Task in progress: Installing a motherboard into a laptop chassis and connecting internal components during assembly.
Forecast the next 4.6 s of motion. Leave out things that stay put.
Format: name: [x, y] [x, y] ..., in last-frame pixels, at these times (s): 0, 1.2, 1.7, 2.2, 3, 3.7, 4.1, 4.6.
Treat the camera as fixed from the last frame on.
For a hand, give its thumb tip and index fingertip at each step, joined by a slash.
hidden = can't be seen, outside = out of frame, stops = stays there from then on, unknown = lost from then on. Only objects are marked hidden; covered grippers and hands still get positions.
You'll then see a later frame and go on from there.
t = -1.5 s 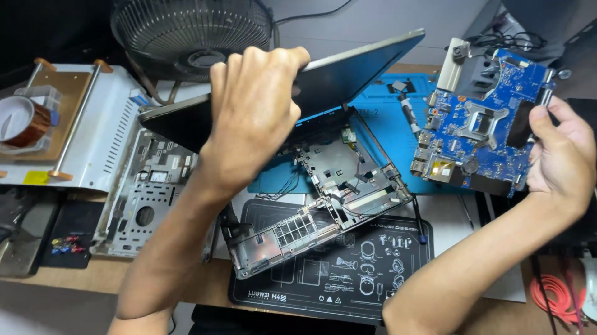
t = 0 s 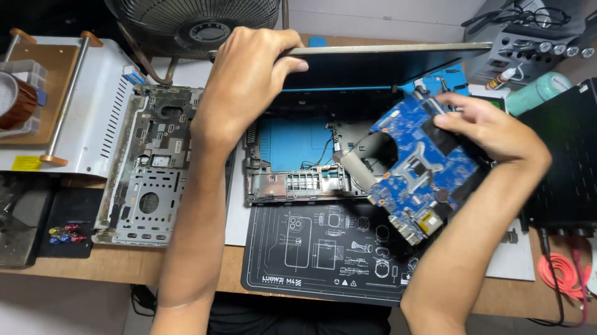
blue motherboard: [422, 169] [324, 191] [326, 192] [324, 192] [327, 174] [325, 170] [323, 168] [318, 166]
laptop chassis with screen: [336, 116] [326, 100] [326, 97] [326, 95] [319, 93] stops
left hand: [310, 61]/[296, 61] [310, 5]/[303, 9] unknown
right hand: [438, 120]/[431, 101] [338, 151]/[328, 136] [339, 152]/[336, 130] [339, 151]/[334, 128] [357, 140]/[351, 129] [355, 136]/[351, 130] [350, 135]/[347, 129] [349, 134]/[346, 127]

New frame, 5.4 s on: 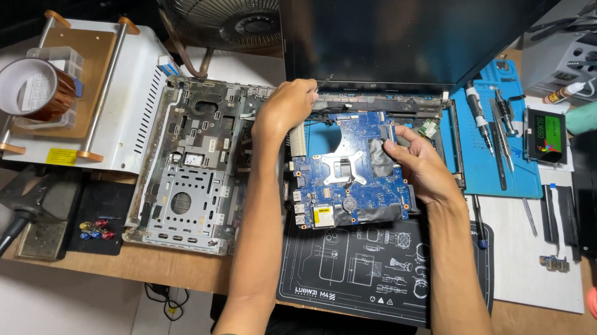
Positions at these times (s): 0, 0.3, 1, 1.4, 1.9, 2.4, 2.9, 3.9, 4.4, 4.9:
blue motherboard: [349, 169] [349, 172] [338, 162] [335, 163] [341, 164] [346, 165] [349, 169] [349, 173] [334, 165] [334, 165]
left hand: [310, 97]/[315, 104] [310, 92]/[313, 104] [313, 90]/[303, 103] [317, 97]/[306, 108] [322, 104]/[317, 105] [336, 114]/[378, 111] [370, 129]/[382, 134] [369, 129]/[386, 129] [327, 104]/[331, 95] [307, 111]/[313, 109]
right hand: [384, 144]/[380, 134] [384, 144]/[380, 133] [380, 141]/[379, 129] [389, 138]/[382, 137] [393, 141]/[384, 132] [391, 138]/[383, 133] [393, 136]/[388, 137] [471, 122]/[433, 132] [420, 127]/[410, 139] [392, 132]/[389, 143]

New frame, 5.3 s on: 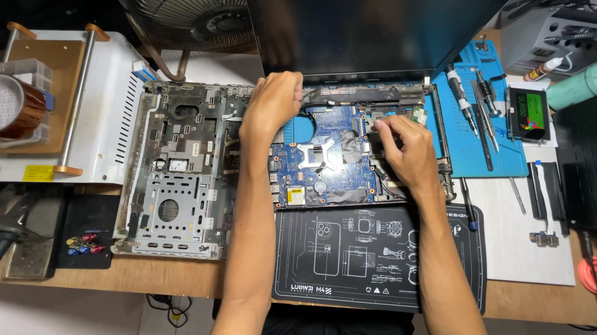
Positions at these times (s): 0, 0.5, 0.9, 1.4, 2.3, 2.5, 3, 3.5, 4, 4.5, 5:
black display cable: [304, 104] [289, 78] [297, 85] [281, 104] [291, 101] [290, 106] stops
left hand: [294, 100]/[295, 105] [284, 87]/[278, 93] [289, 95]/[290, 98] [274, 112]/[278, 106] [266, 106]/[269, 106] [270, 102]/[270, 103] [268, 108]/[268, 107] [267, 104]/[272, 108] [267, 103]/[273, 107] [264, 101]/[277, 106] [266, 99]/[273, 103]
right hand: [375, 122]/[374, 134] [375, 126]/[375, 137] [373, 125]/[373, 134] [365, 128]/[366, 133] [305, 100]/[300, 98] [308, 100]/[302, 106] [299, 114]/[298, 109] [300, 114]/[295, 113] [298, 113]/[294, 113] [302, 115]/[292, 114] [305, 107]/[294, 106]

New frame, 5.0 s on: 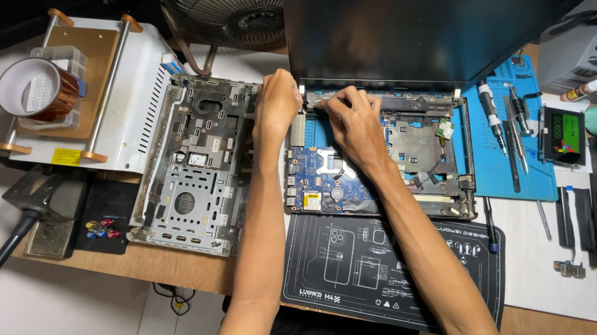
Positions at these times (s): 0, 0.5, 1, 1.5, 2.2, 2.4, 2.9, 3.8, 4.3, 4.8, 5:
black display cable: [311, 109] [312, 108] [314, 109] [316, 108] [327, 108] [328, 107] [330, 108] [345, 110] stops
left hand: [290, 100]/[298, 104] [292, 104]/[303, 109] [290, 107]/[296, 112] [286, 116]/[298, 108] [300, 137]/[319, 116] [303, 128]/[319, 117] [310, 136]/[321, 117] [329, 133]/[340, 114] [334, 133]/[347, 117] [339, 135]/[349, 117] [344, 136]/[349, 118]
right hand: [330, 111]/[319, 109] [329, 112]/[321, 109] [328, 114]/[323, 111] [336, 110]/[329, 107] [349, 115]/[340, 113] [349, 116]/[341, 113] [349, 117]/[343, 109] [360, 119]/[359, 116] [365, 121]/[359, 117] [365, 125]/[360, 118] [357, 134]/[356, 126]

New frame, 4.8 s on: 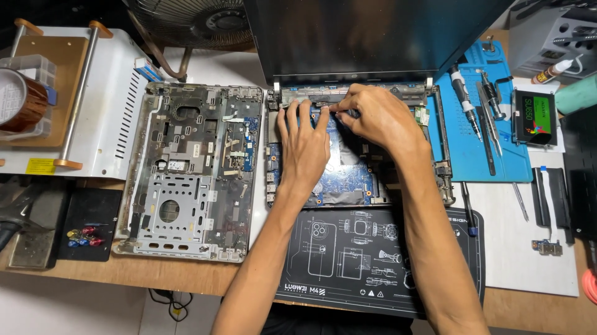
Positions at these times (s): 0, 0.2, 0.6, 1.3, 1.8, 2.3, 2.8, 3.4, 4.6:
left hand: [317, 130]/[326, 112] [322, 131]/[326, 113] [315, 131]/[323, 113] [316, 130]/[324, 113] [317, 127]/[322, 112] [324, 114]/[322, 112] stops
right hand: [342, 119]/[337, 112] [335, 128]/[334, 121] [345, 115]/[335, 110] [344, 118]/[338, 118] [336, 113]/[335, 110] stops

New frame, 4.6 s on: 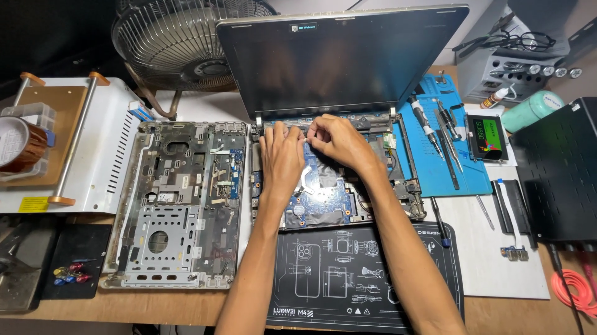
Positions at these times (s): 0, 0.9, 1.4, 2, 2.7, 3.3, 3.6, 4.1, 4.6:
black display cable: [305, 135] [293, 139] stops
left hand: [301, 142]/[298, 146] [275, 139]/[281, 139] [276, 142]/[283, 139] [285, 143]/[287, 142] [272, 139]/[280, 138] [273, 138]/[280, 136] [277, 142]/[283, 137] [278, 145]/[288, 143] [286, 142]/[288, 142]
right hand: [309, 141]/[313, 140] [308, 143]/[312, 140] [305, 142]/[304, 139] stops

